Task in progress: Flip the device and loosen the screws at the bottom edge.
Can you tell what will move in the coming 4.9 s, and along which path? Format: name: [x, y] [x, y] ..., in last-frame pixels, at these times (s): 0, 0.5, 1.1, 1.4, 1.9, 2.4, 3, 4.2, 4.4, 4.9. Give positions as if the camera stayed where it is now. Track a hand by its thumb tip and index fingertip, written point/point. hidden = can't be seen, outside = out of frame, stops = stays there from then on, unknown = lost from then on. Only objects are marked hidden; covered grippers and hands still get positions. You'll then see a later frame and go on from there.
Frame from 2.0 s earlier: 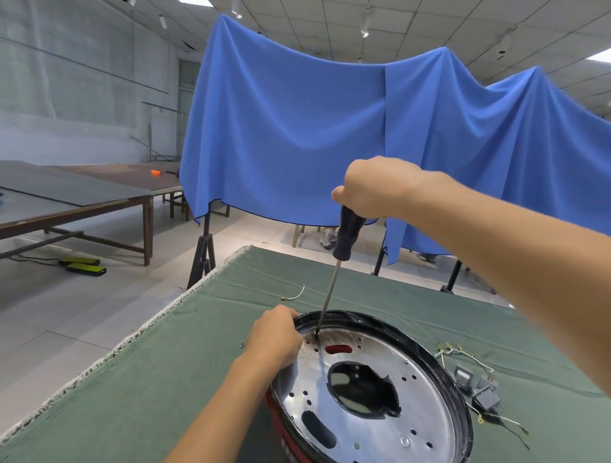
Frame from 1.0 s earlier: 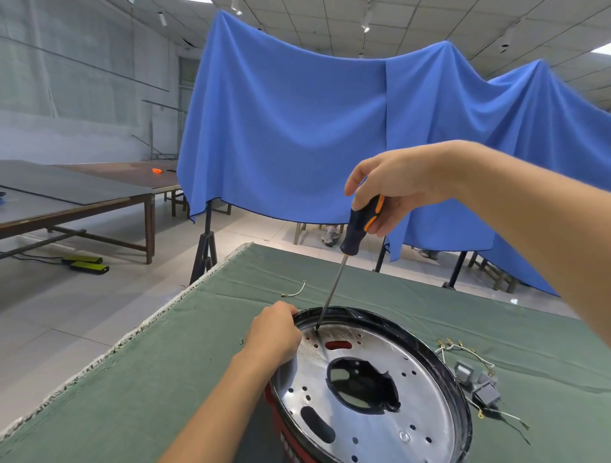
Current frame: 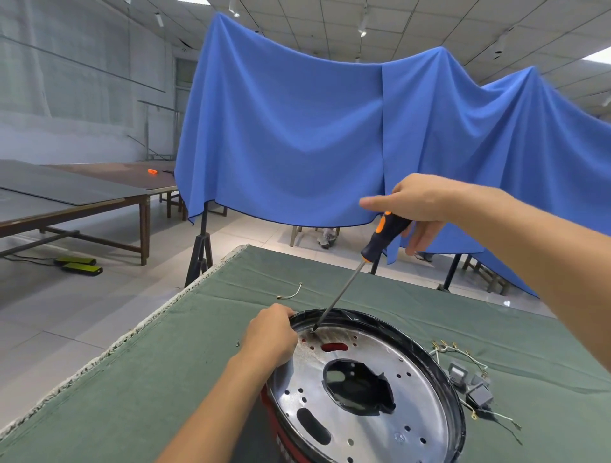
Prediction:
black and orange screwdriver: [368, 257] [368, 259] [369, 258] [366, 260] [364, 259] [367, 261] [378, 265] [344, 257] [346, 257] [351, 261]
left hand: [279, 331]/[298, 331] [280, 331]/[298, 331] [282, 329]/[296, 329] [282, 326]/[289, 329] [283, 326]/[288, 329] [283, 326]/[288, 329] [282, 325]/[287, 329] [305, 331]/[317, 316] [296, 332]/[311, 316] [304, 332]/[318, 316]
right hand: [366, 209]/[389, 225] [376, 197]/[408, 215] [391, 207]/[400, 219] [369, 198]/[394, 216] [380, 207]/[382, 215] [381, 226]/[387, 220] [383, 215]/[406, 222] [350, 203]/[336, 197] [333, 198]/[343, 206] [350, 207]/[358, 206]

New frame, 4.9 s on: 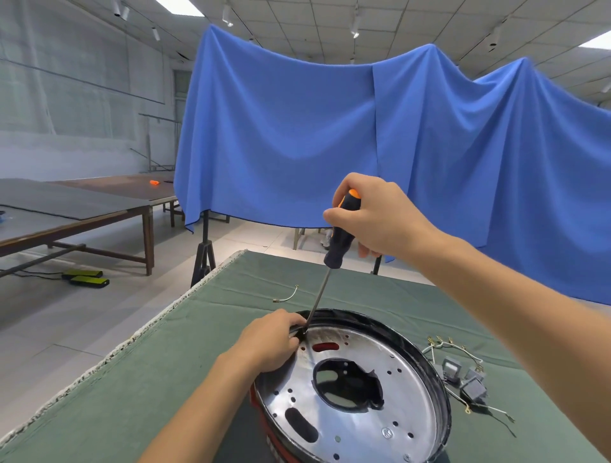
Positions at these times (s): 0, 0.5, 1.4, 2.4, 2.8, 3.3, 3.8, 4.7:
black and orange screwdriver: [332, 262] [353, 253] [372, 310] [343, 317] [342, 319] [341, 319] [341, 320] [355, 306]
round red cooker base with metal plate: [350, 388] [349, 388] [346, 394] [349, 401] [349, 401] [349, 401] [349, 401] [365, 405]
left hand: [296, 334]/[310, 317] [306, 335]/[307, 320] [306, 322]/[306, 316] [238, 349]/[246, 344] [236, 335]/[247, 335] [219, 336]/[231, 334] [225, 341]/[229, 343] [268, 326]/[280, 317]
right hand: [328, 209]/[337, 207] [364, 196]/[372, 197] [398, 293]/[405, 300] [350, 339]/[362, 333] [350, 338]/[361, 334] [347, 340]/[359, 335] [347, 341]/[359, 335] [372, 311]/[383, 302]

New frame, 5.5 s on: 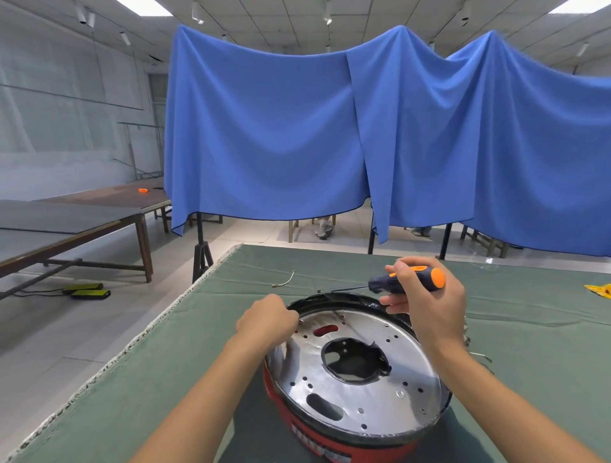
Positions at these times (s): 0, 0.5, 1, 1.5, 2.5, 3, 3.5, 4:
black and orange screwdriver: [380, 285] [381, 274] [372, 257] [366, 257] [365, 256] [340, 235] [342, 232] [335, 233]
round red cooker base with metal plate: [357, 372] [348, 349] [337, 342] [353, 368] [353, 367] [351, 365] stops
left hand: [285, 317]/[281, 321] [273, 312]/[274, 311] [270, 311]/[272, 304] [273, 323]/[303, 305] [273, 321]/[299, 302] [273, 322]/[297, 299] [287, 307]/[293, 303] [320, 291]/[337, 281]
right hand: [396, 265]/[396, 266] [394, 254]/[395, 262] [378, 242]/[384, 246] [378, 231]/[379, 237] [371, 225]/[377, 232] [340, 194]/[350, 198] [338, 199]/[348, 193] [326, 198]/[338, 193]

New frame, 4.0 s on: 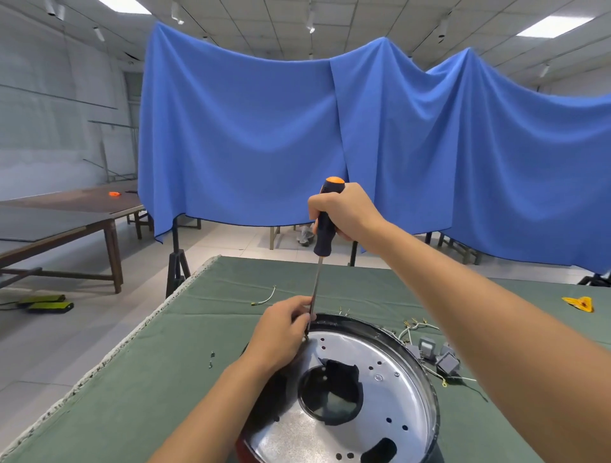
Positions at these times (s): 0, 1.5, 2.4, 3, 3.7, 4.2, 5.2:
black and orange screwdriver: [322, 253] [321, 252] [311, 248] [306, 251] [314, 252] [319, 255] [322, 257]
left hand: [304, 314]/[323, 303] [308, 311]/[317, 318] [292, 329]/[304, 325] stops
right hand: [312, 214]/[325, 208] [319, 179]/[335, 190] [308, 186]/[316, 196] [298, 195]/[306, 206] [307, 209]/[316, 210] [308, 208]/[324, 212] [316, 195]/[337, 208]

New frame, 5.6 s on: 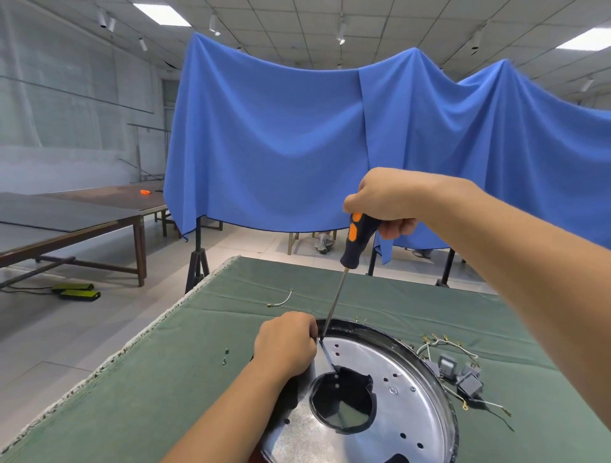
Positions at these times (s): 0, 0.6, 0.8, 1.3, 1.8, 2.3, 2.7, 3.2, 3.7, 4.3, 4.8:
right hand: [350, 205]/[368, 216] [349, 210]/[377, 226] [356, 211]/[371, 222] [344, 212]/[358, 208] [334, 189]/[363, 204] [337, 193]/[356, 206] [368, 200]/[385, 213] [362, 212]/[367, 214] [349, 222]/[358, 221] [337, 218]/[339, 210] [347, 199]/[349, 210]

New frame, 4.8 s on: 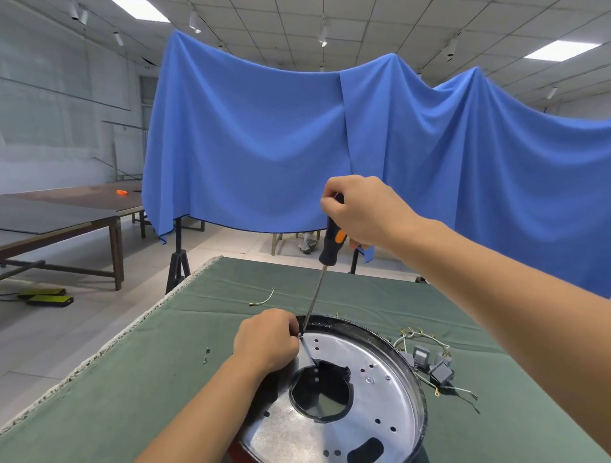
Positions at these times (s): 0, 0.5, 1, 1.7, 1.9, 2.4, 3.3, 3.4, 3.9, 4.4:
black and orange screwdriver: [327, 260] [329, 261] [329, 263] [329, 263] [330, 263] [360, 246] [327, 316] [327, 321] stops
left hand: [289, 332]/[300, 325] [297, 332]/[305, 320] [290, 330]/[300, 325] [295, 332]/[303, 321] [300, 329]/[304, 321] [305, 325]/[309, 322] [304, 324]/[302, 320] [303, 326]/[303, 320] [305, 325]/[303, 318] [308, 322]/[305, 319]
right hand: [323, 198]/[325, 209] [326, 212]/[335, 210] [320, 198]/[334, 209] [323, 218]/[334, 212] [330, 213]/[338, 207] [382, 200]/[389, 203] [334, 322]/[349, 319] [332, 335]/[342, 322] [331, 342]/[339, 326] [330, 342]/[340, 327]

